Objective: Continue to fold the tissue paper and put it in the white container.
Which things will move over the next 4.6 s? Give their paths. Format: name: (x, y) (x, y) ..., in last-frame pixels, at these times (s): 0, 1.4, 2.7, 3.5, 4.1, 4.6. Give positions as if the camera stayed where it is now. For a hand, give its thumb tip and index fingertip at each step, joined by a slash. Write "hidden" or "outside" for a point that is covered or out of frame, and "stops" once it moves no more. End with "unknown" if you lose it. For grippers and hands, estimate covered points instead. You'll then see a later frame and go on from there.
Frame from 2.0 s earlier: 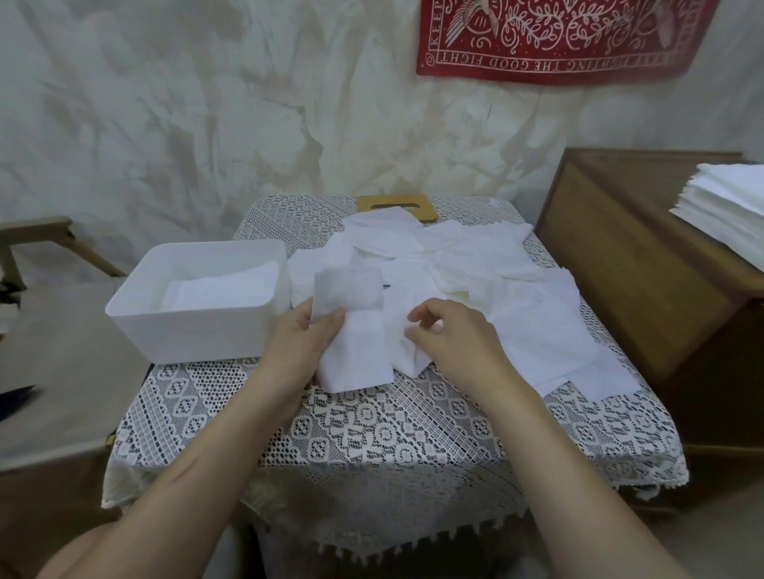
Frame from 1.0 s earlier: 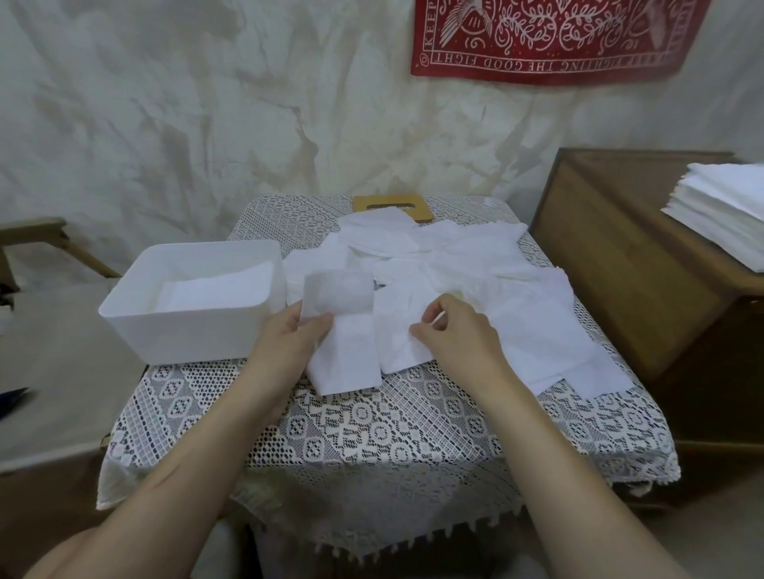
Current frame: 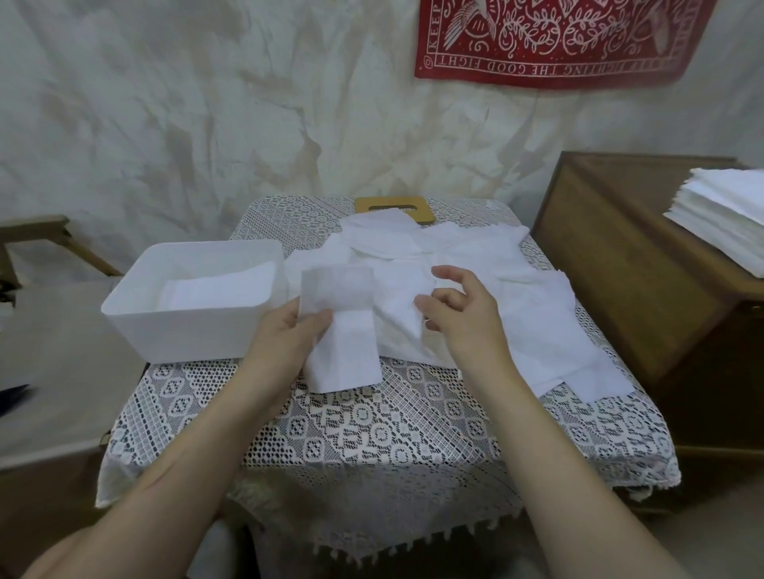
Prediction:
white tissue sheet: (408, 313) (398, 335) hidden hidden hidden hidden
white tissue sheet: hidden hidden hidden hidden (434, 311) (417, 339)
left hand: (326, 315)/(341, 306) (349, 310)/(360, 303) (336, 315)/(343, 315) (339, 313)/(345, 310) (337, 316)/(342, 312) (333, 313)/(338, 307)
right hand: (418, 298)/(427, 276) (409, 319)/(407, 321) (419, 327)/(416, 325) (416, 311)/(412, 316) (421, 319)/(413, 302) (415, 307)/(425, 308)

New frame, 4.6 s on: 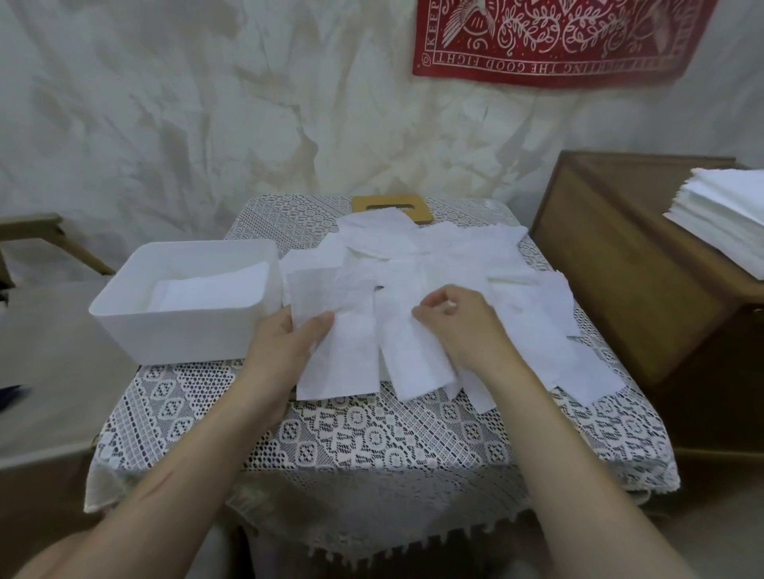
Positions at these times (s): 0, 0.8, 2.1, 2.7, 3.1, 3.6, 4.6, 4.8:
stack of folded white tissues: (337, 333) (338, 335) (355, 336) (366, 343) (364, 346) (383, 338) (352, 335) (349, 338)
white tissue sheet: (413, 340) (419, 333) (435, 307) (375, 340) hidden hidden hidden hidden
left hand: (328, 314)/(333, 308) (330, 315)/(336, 311) (338, 310)/(355, 312) (336, 299)/(368, 304) (346, 316)/(365, 314) (375, 321)/(379, 316) (339, 316)/(351, 314) (337, 318)/(349, 316)
right hand: (410, 308)/(422, 309) (413, 326)/(421, 309) (461, 284)/(450, 283) (396, 314)/(402, 334) (389, 313)/(398, 311) (407, 314)/(414, 326) (449, 299)/(442, 293) (468, 307)/(462, 292)

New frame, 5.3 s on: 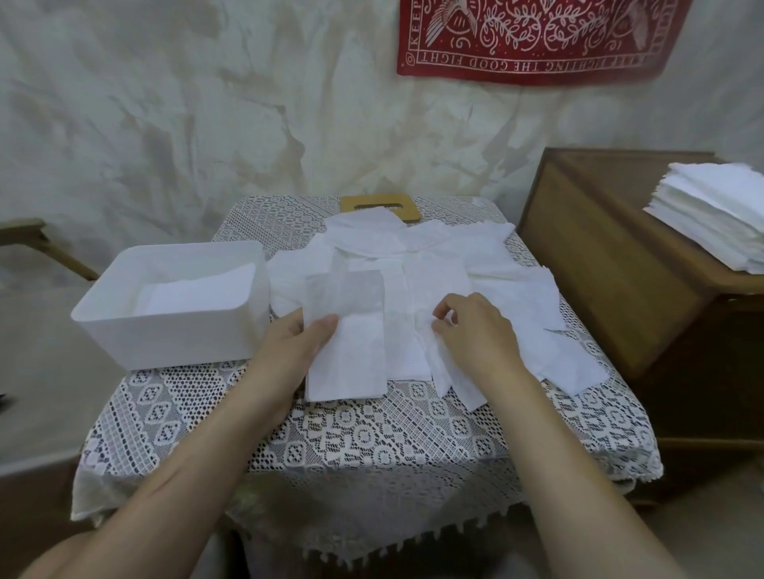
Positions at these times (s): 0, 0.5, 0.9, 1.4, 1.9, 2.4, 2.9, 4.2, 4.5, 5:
stack of folded white tissues: (346, 335) (336, 331) (335, 332) (338, 333) (332, 321) (335, 328) (341, 337) (338, 327) stops
white tissue sheet: (434, 304) (399, 311) (395, 313) (401, 315) (400, 296) (409, 289) (370, 324) hidden hidden hidden
left hand: (332, 314)/(346, 313) (322, 311)/(332, 310) (322, 312)/(332, 313) (324, 314)/(337, 313) (317, 304)/(328, 300) (316, 306)/(326, 301) (324, 305)/(342, 301) (327, 315)/(335, 306) stops
right hand: (439, 318)/(435, 318) (408, 322)/(408, 328) (424, 309)/(420, 308) (413, 310)/(414, 305) (424, 290)/(425, 293) (437, 274)/(436, 282) (397, 302)/(396, 309) (405, 304)/(403, 312) (412, 307)/(422, 305) (407, 313)/(416, 326)

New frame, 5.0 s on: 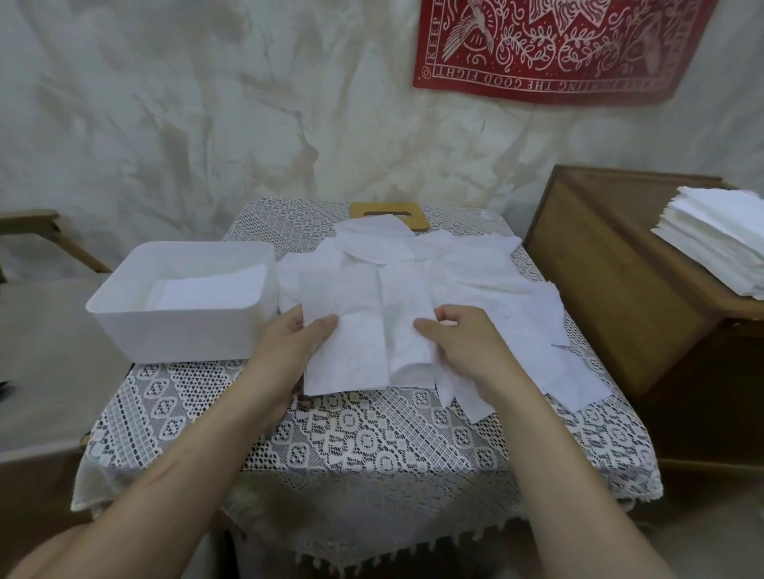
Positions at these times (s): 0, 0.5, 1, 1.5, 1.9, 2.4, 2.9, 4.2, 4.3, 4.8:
white tissue sheet: (408, 322) (414, 327) (405, 291) (374, 329) hidden hidden hidden hidden hidden hidden
white tissue sheet: hidden hidden hidden hidden hidden hidden hidden (406, 317) (405, 317) (402, 301)
left hand: (332, 318)/(342, 310) (332, 317)/(344, 315) (330, 313)/(348, 310) (329, 300)/(347, 302) (328, 294)/(352, 302) (338, 310)/(349, 303) (342, 318)/(348, 306) (337, 310)/(345, 300) stops
right hand: (414, 321)/(422, 334) (421, 322)/(426, 327) (427, 293)/(425, 291) (404, 306)/(402, 309) (388, 311)/(384, 313) (366, 326)/(369, 337) (390, 335)/(390, 342) (436, 310)/(436, 313) (432, 308)/(432, 312) (417, 303)/(422, 309)

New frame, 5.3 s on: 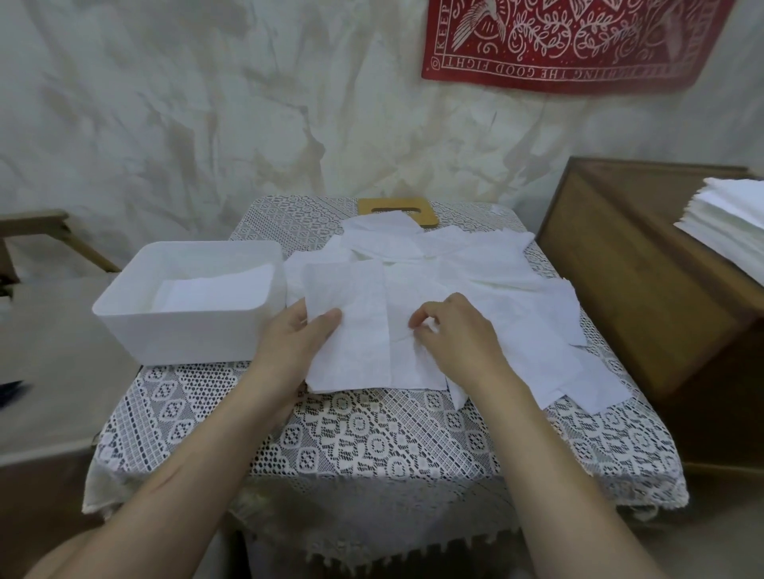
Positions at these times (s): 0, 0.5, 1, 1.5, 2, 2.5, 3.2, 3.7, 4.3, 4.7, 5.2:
stack of folded white tissues: (347, 327) (347, 329) (349, 329) (347, 326) (349, 331) (354, 340) (374, 340) (370, 334) (367, 333) (345, 332) (346, 332)
white tissue sheet: (412, 316) (411, 318) (417, 318) (419, 318) (417, 349) (408, 317) (378, 335) hidden hidden hidden hidden
left hand: (336, 311)/(342, 301) (335, 312)/(342, 303) (337, 314)/(346, 303) (334, 309)/(343, 299) (339, 314)/(349, 302) (346, 311)/(362, 304) (353, 308)/(369, 303) (350, 309)/(365, 303) (357, 322)/(361, 309) (338, 319)/(343, 309) (339, 320)/(344, 310)
right hand: (422, 324)/(411, 321) (427, 325)/(413, 326) (441, 321)/(445, 298) (451, 302)/(444, 306) (428, 339)/(450, 351) (430, 306)/(419, 304) (400, 315)/(397, 320) (389, 314)/(389, 325) (399, 316)/(396, 332) (421, 343)/(419, 331) (419, 329)/(414, 330)

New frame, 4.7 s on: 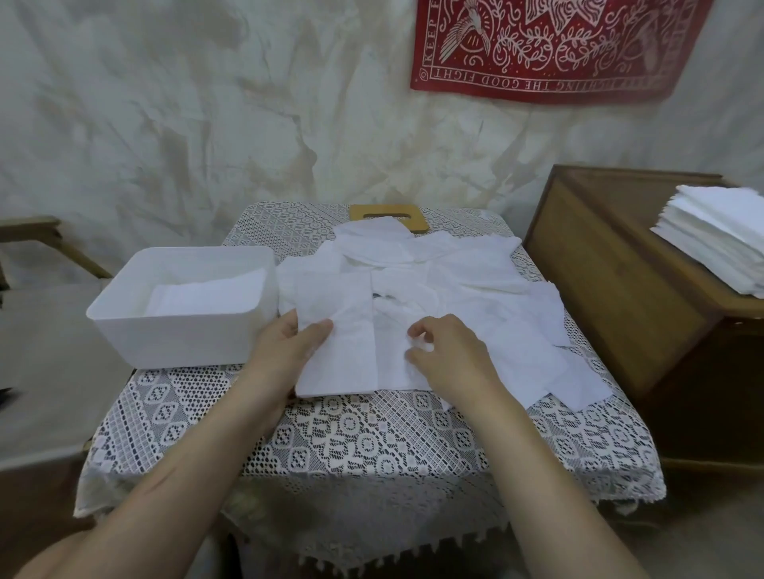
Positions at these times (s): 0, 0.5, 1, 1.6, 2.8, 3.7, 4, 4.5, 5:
stack of folded white tissues: (335, 334) (337, 334) (337, 332) (341, 332) (359, 340) (361, 340) (360, 367) (363, 356) (369, 362)
white tissue sheet: (401, 346) (401, 345) (414, 316) (413, 297) (382, 332) hidden hidden hidden hidden
left hand: (329, 321)/(333, 312) (330, 323)/(334, 313) (329, 318)/(333, 312) (324, 317)/(333, 306) (337, 315)/(351, 302) (345, 318)/(356, 304) (351, 335)/(367, 326) (335, 331)/(331, 320) (353, 346)/(344, 314)
right hand: (410, 345)/(409, 333) (408, 331)/(403, 333) (430, 330)/(439, 319) (440, 303)/(434, 300) (394, 314)/(393, 322) (390, 305)/(399, 301) (393, 318)/(383, 321) (397, 353)/(394, 329) (395, 362)/(393, 349)

